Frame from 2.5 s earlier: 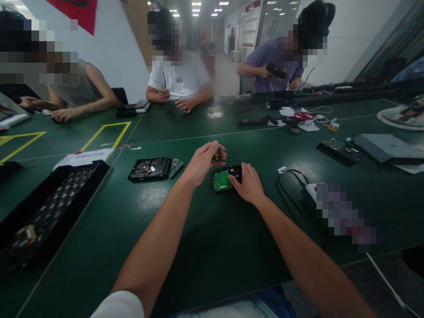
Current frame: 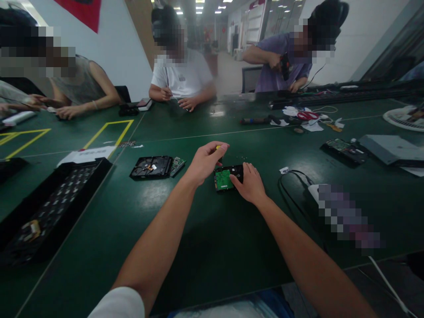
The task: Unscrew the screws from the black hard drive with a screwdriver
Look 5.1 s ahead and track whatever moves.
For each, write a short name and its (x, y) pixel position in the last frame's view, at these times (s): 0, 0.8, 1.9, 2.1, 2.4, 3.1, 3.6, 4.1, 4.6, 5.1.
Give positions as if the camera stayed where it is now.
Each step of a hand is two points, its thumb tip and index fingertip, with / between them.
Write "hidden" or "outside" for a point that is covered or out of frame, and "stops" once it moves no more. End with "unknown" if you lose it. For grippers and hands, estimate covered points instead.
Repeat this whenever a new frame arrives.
left hand: (227, 145)/(230, 147) (221, 143)/(225, 145) (221, 143)/(227, 145) (227, 145)/(228, 148) (227, 146)/(230, 144) (230, 147)/(231, 148) (223, 145)/(228, 147) (228, 148)/(229, 148) (223, 145)/(225, 146) (218, 144)/(222, 144)

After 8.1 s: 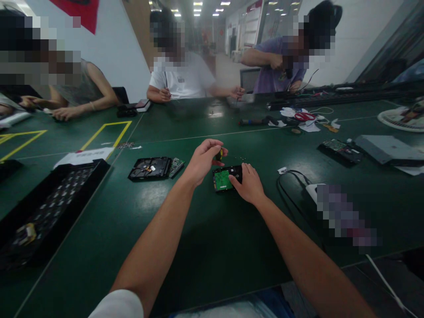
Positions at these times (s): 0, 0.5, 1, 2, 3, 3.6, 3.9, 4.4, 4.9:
left hand: (222, 146)/(224, 145) (223, 147)/(227, 145) (231, 153)/(227, 152) (221, 147)/(225, 142) (221, 152)/(224, 140) stops

